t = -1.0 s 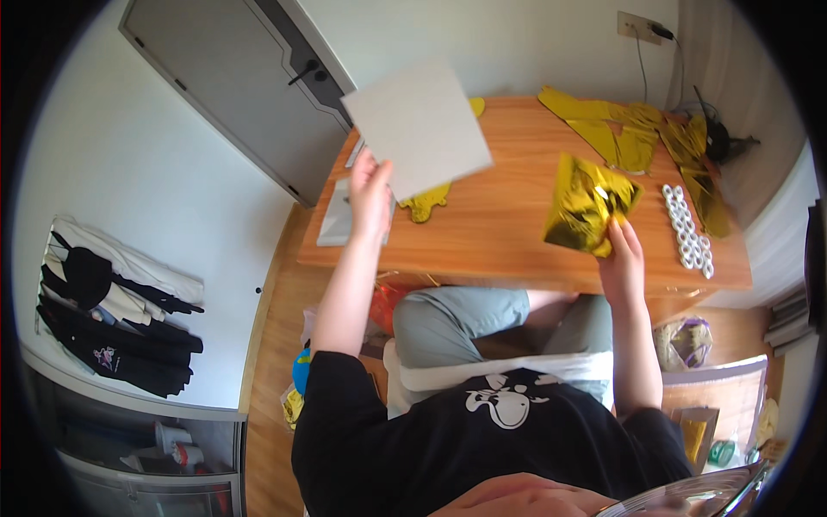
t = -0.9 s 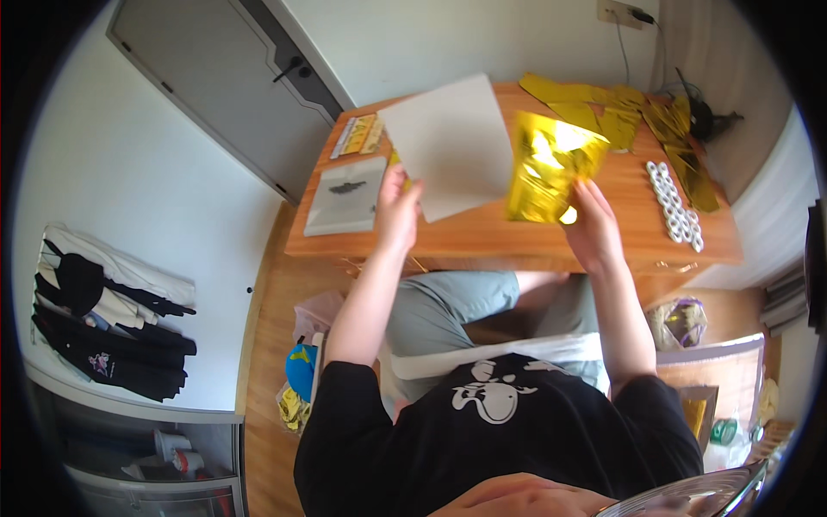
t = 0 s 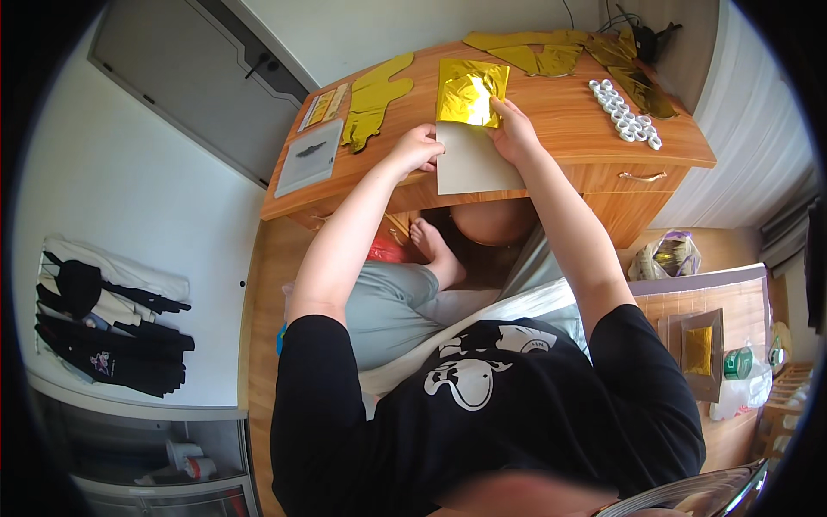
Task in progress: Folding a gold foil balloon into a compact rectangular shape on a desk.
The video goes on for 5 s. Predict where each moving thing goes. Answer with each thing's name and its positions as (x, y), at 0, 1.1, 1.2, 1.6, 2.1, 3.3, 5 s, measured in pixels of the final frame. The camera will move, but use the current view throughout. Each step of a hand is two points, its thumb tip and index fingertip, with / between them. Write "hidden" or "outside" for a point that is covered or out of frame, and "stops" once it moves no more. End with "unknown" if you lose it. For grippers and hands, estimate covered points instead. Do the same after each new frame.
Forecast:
folded gold foil balloon: (470, 93) (498, 76) (513, 67) (602, 97) (728, 189) (552, 143) (481, 151)
left hand: (444, 148)/(444, 136) (365, 225)/(369, 220) (365, 245)/(365, 244) (363, 247)/(362, 248) (498, 197)/(516, 188) (449, 178)/(455, 138) (468, 180)/(471, 134)
right hand: (495, 97)/(485, 94) (513, 92)/(502, 91) (522, 89)/(509, 84) (611, 130)/(601, 121) (723, 216)/(719, 210) (580, 146)/(573, 142) (490, 160)/(485, 127)

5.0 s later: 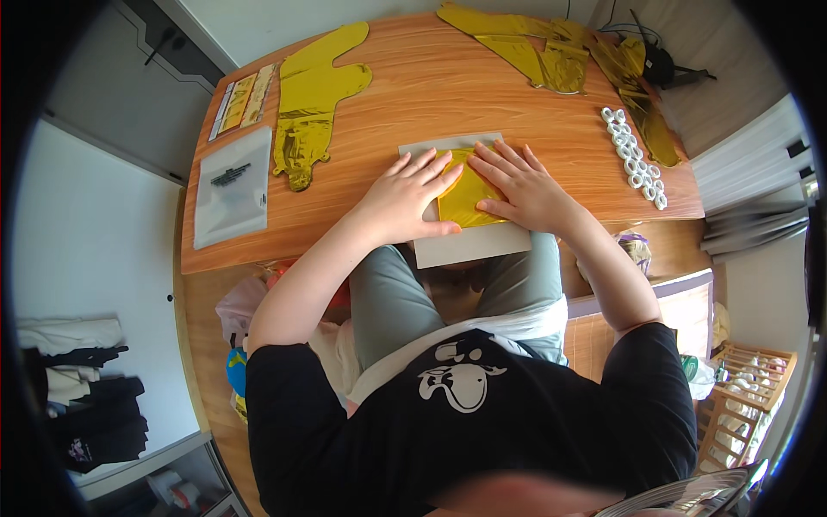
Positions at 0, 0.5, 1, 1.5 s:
left hand: (453, 229)/(457, 164) (450, 238)/(453, 170) (444, 236)/(447, 165) (432, 244)/(414, 154)
right hand: (481, 203)/(475, 154) (510, 228)/(484, 162) (444, 195)/(444, 148) (441, 199)/(443, 151)

